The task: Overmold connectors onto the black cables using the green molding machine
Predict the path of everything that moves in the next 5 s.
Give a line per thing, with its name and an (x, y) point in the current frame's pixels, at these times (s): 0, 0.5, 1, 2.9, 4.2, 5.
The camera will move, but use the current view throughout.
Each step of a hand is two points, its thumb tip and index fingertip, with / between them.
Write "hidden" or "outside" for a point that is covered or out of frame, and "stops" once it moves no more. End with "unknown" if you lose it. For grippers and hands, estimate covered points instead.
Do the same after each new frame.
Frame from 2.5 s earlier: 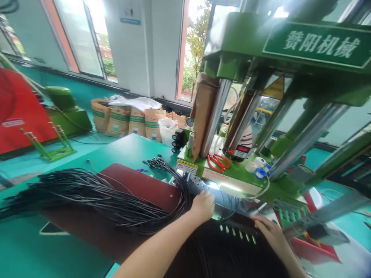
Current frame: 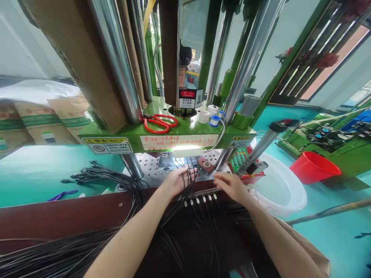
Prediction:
small bunch of black cables: (189, 179) (186, 177) (197, 194) hidden hidden hidden
small bunch of black cables: (204, 219) (204, 219) (204, 219) (204, 219) (194, 176) (191, 177)
left hand: (189, 168)/(192, 165) (189, 164)/(191, 160) (198, 173)/(205, 175) (122, 199)/(120, 206) (194, 164)/(192, 164) (186, 161)/(184, 162)

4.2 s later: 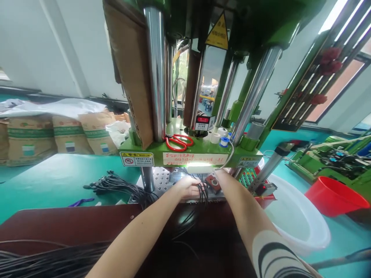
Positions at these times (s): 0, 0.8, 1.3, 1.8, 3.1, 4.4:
left hand: (203, 181)/(201, 181) (195, 177)/(193, 178) (158, 271)/(165, 229) (147, 248)/(156, 229) (177, 176)/(179, 172) (192, 174)/(191, 173)

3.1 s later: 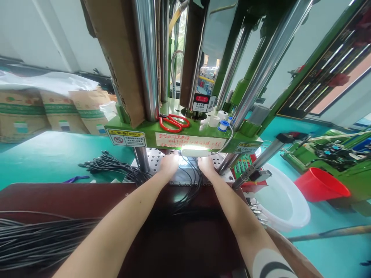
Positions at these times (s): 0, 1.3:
left hand: (173, 159)/(175, 155) (188, 158)/(187, 157)
right hand: (200, 158)/(198, 160) (192, 157)/(191, 156)

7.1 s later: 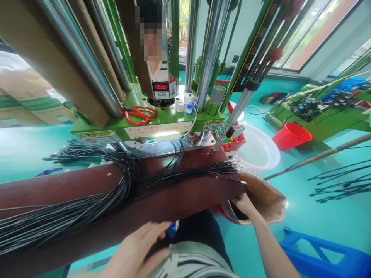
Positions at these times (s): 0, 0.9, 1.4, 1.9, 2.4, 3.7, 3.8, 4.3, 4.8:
metal connector fixture bar: (176, 153) (176, 153) (176, 153) (176, 153) (176, 153) (213, 164) (214, 163) (213, 160) (217, 155)
small bunch of black cables: hidden (205, 156) (215, 188) (211, 192) (212, 200) (204, 183) (205, 183) (205, 181) hidden
left hand: (171, 235)/(177, 213) (195, 163)/(193, 165) (193, 221)/(191, 220) (216, 191)/(215, 200) (219, 182)/(219, 187) (216, 180)/(208, 182) stops
right hand: (231, 194)/(227, 186) (218, 207)/(209, 186) (215, 171)/(210, 173) (215, 159)/(202, 153) (207, 173)/(196, 169) (219, 170)/(211, 168) (219, 170)/(211, 167) (218, 173)/(211, 167) (221, 172)/(215, 166)

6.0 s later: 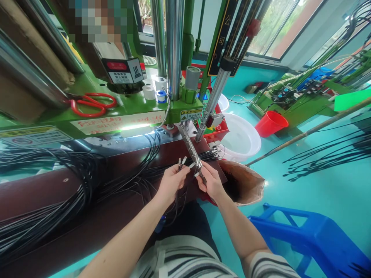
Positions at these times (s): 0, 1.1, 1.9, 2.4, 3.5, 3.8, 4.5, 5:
metal connector fixture bar: (191, 150) (189, 152) (184, 152) (183, 152) (178, 156) (179, 157) (180, 157) (188, 156)
small bunch of black cables: (180, 176) (178, 175) (173, 189) (175, 186) (174, 193) (174, 192) (176, 189) (186, 189)
left hand: (191, 167)/(186, 172) (187, 172)/(186, 176) (177, 162)/(178, 164) (184, 166)/(181, 171) (174, 160)/(174, 165) (172, 156)/(171, 165) (176, 155)/(175, 165) (198, 154)/(197, 157)
right hand: (202, 167)/(195, 160) (200, 167)/(193, 160) (196, 169)/(191, 161) (196, 170)/(191, 160) (194, 172)/(188, 163) (196, 171)/(189, 162) (197, 178)/(192, 164) (204, 181)/(199, 167)

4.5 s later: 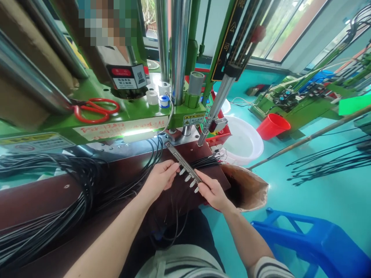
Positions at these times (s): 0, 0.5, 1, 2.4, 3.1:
metal connector fixture bar: (183, 163) (191, 162) (192, 165) (191, 162) (196, 166)
small bunch of black cables: (179, 196) (189, 196) (190, 196) (182, 192) (189, 186)
single black cable with connector: hidden (202, 161) (205, 160) (170, 164) (177, 178)
left hand: (179, 161)/(177, 171) (200, 159)/(200, 162) (199, 158)/(201, 161) (176, 158)/(179, 164) (172, 232)/(163, 210)
right hand: (200, 185)/(195, 170) (207, 187)/(202, 173) (207, 188)/(203, 173) (204, 180)/(200, 168) (212, 168)/(206, 163)

